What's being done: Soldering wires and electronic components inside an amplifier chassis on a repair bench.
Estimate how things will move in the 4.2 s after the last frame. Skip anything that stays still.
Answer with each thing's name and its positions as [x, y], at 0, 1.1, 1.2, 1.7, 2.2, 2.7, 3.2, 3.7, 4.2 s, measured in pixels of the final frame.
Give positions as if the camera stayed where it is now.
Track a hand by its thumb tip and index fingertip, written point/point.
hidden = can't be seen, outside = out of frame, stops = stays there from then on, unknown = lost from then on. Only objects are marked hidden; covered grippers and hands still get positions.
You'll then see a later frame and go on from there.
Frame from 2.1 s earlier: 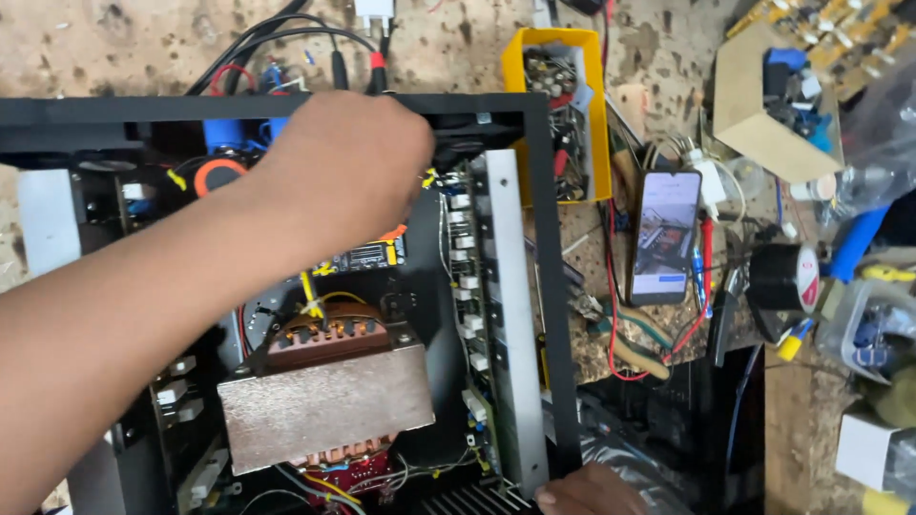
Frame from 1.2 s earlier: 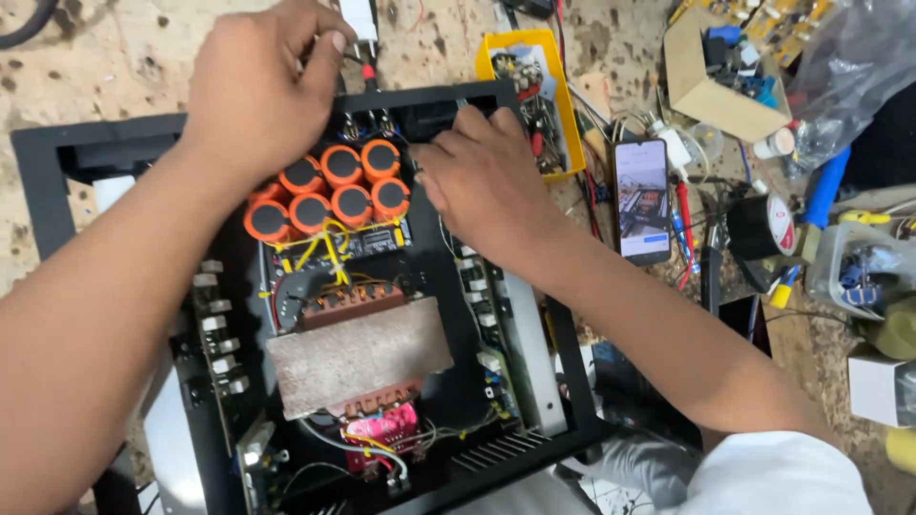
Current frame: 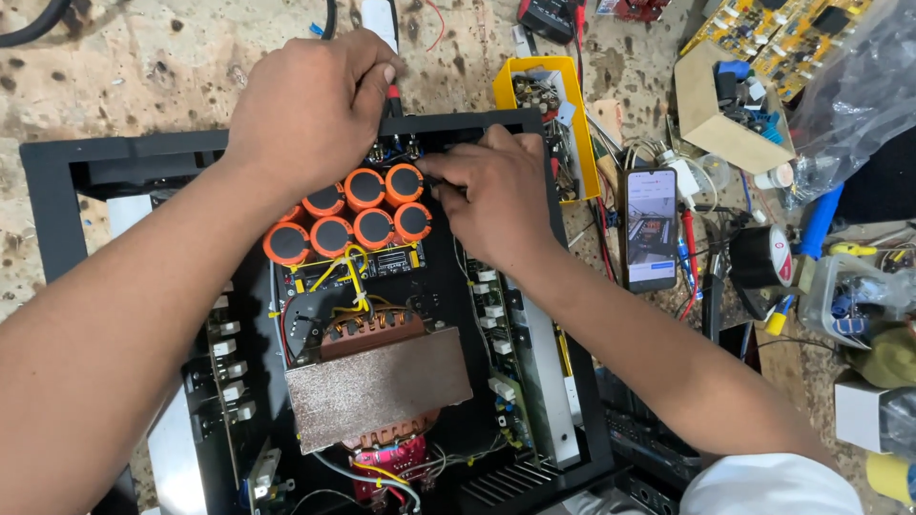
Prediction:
left hand: [376, 75]/[378, 77] [396, 186]/[407, 150] [385, 190]/[389, 160] [392, 244]/[405, 174] [439, 254]/[458, 243] [488, 187]/[479, 179] [454, 192]/[451, 196] [490, 174]/[485, 176] [468, 154]/[489, 155]
right hand: [446, 186]/[418, 170] [501, 206]/[494, 195] [579, 220]/[598, 207] [611, 442]/[613, 432] [586, 442]/[580, 430] [590, 438]/[585, 423] [609, 416]/[613, 406] [622, 412]/[624, 396] [647, 417]/[651, 400]

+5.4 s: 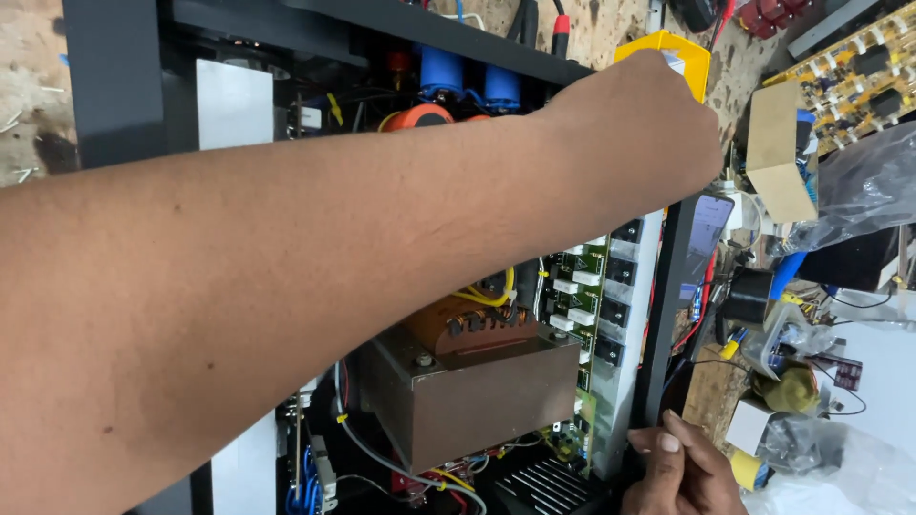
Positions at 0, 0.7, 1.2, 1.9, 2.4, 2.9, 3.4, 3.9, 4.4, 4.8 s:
left hand: [639, 158]/[643, 160] [630, 153]/[621, 162] [598, 185]/[627, 184] [575, 170]/[591, 181] [583, 169]/[573, 171] [568, 168]/[563, 177] [555, 182]/[559, 187] [545, 193]/[546, 209] [577, 185]/[597, 180] [555, 185]/[555, 197]
right hand: [671, 442]/[678, 422] [660, 452]/[666, 433] [657, 457]/[671, 447] [655, 450]/[667, 443] [652, 447]/[665, 440] [653, 458]/[664, 444] [658, 457]/[669, 447] [652, 457]/[671, 447] [647, 452]/[664, 438] [653, 443]/[662, 434]

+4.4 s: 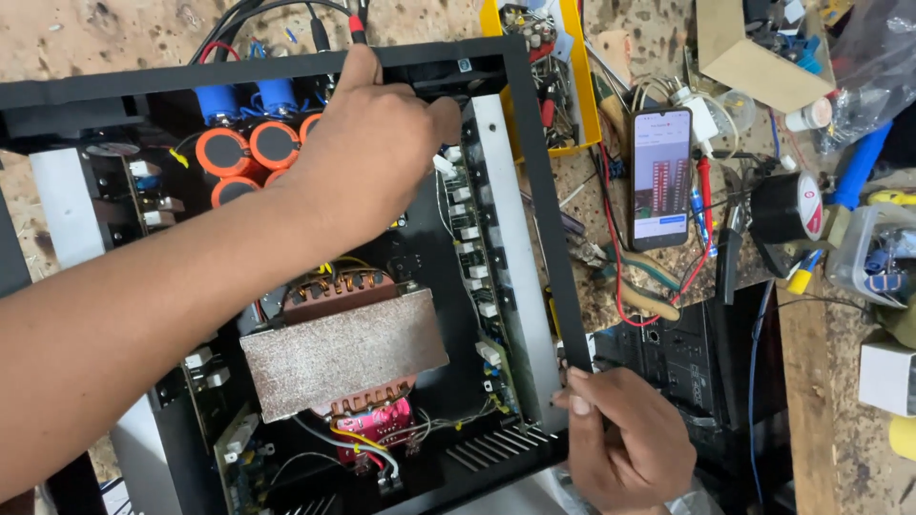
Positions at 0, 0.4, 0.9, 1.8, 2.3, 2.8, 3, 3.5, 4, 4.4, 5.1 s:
left hand: [410, 139]/[432, 127] [397, 146]/[403, 158] [401, 144]/[406, 154] [396, 148]/[415, 144] [411, 157]/[412, 142] [396, 150]/[411, 142] [395, 152]/[409, 137] [405, 145]/[399, 156] [390, 145]/[404, 132] [435, 178]/[389, 148] [439, 160]/[411, 137]
right hand: [577, 391]/[578, 370] [585, 380]/[586, 367] [582, 383]/[585, 371] [581, 391]/[583, 371] [579, 392]/[581, 370] [582, 392]/[586, 370] [583, 393]/[586, 370] [581, 395]/[584, 370] [583, 398]/[585, 374] [584, 402]/[587, 394] [587, 406]/[589, 399]

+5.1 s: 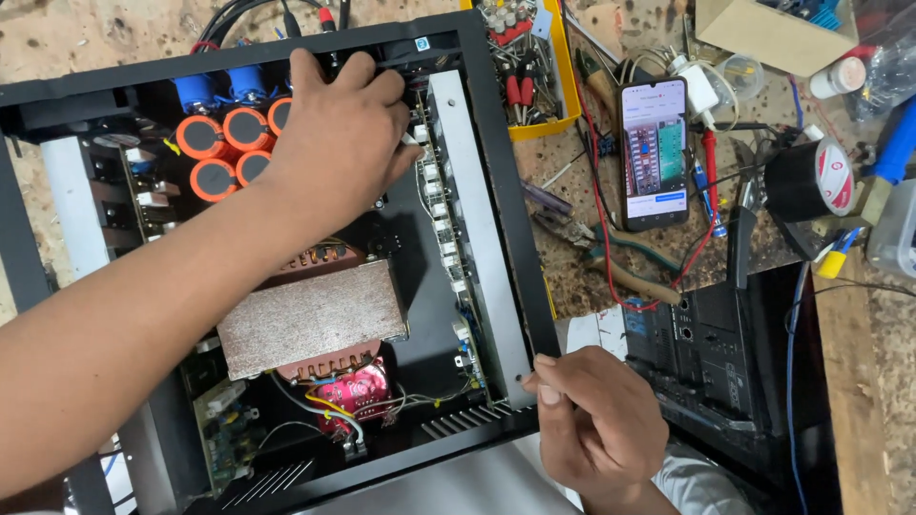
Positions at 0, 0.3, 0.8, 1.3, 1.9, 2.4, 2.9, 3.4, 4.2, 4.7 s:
left hand: [412, 138]/[385, 116] [398, 134]/[386, 116] [410, 141]/[384, 107] [400, 133]/[392, 116] [399, 135]/[380, 115] [396, 136]/[383, 119] [393, 137]/[378, 119] [391, 132]/[380, 119] [392, 134]/[381, 131] [365, 120]/[380, 114]
right hand: [545, 372]/[542, 363] [537, 374]/[536, 365] [541, 372]/[536, 359] [538, 372]/[532, 360] [541, 369]/[537, 359] [540, 368]/[536, 350] [540, 365]/[538, 351] [537, 373]/[535, 354] [541, 373]/[538, 353] [555, 368]/[559, 353]

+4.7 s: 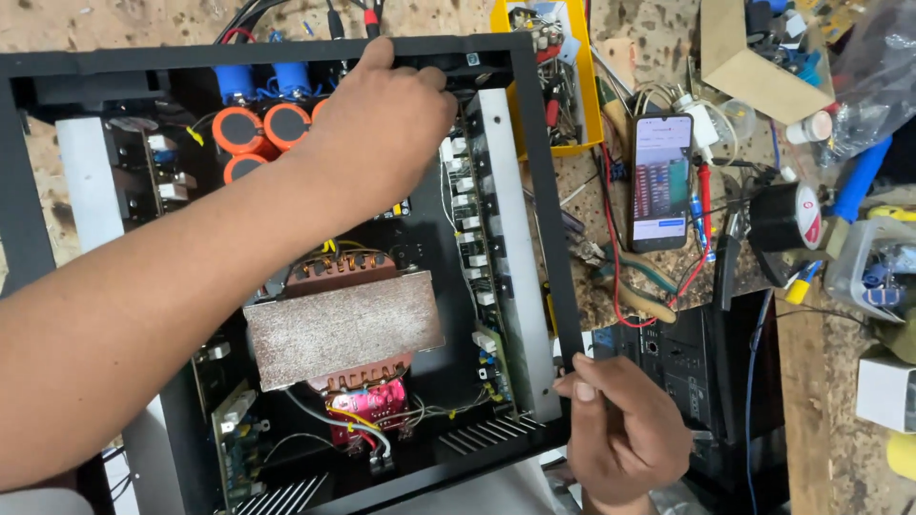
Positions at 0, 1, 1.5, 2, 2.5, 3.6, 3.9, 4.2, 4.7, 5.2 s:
left hand: [406, 127]/[420, 122] [421, 117]/[423, 132] [423, 90]/[440, 89] unknown
right hand: [585, 378]/[592, 363] [583, 377]/[592, 357] [589, 381]/[594, 360] [612, 330]/[615, 300] [626, 217]/[604, 260] [646, 320]/[643, 283] [627, 435]/[629, 400] outside unknown

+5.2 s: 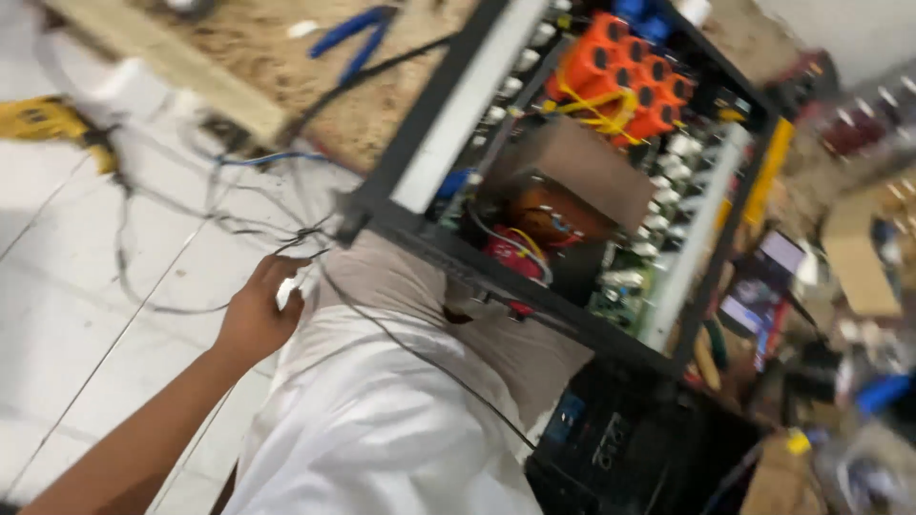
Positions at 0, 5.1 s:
left hand: [295, 301]/[307, 271] [874, 118]/[844, 136]

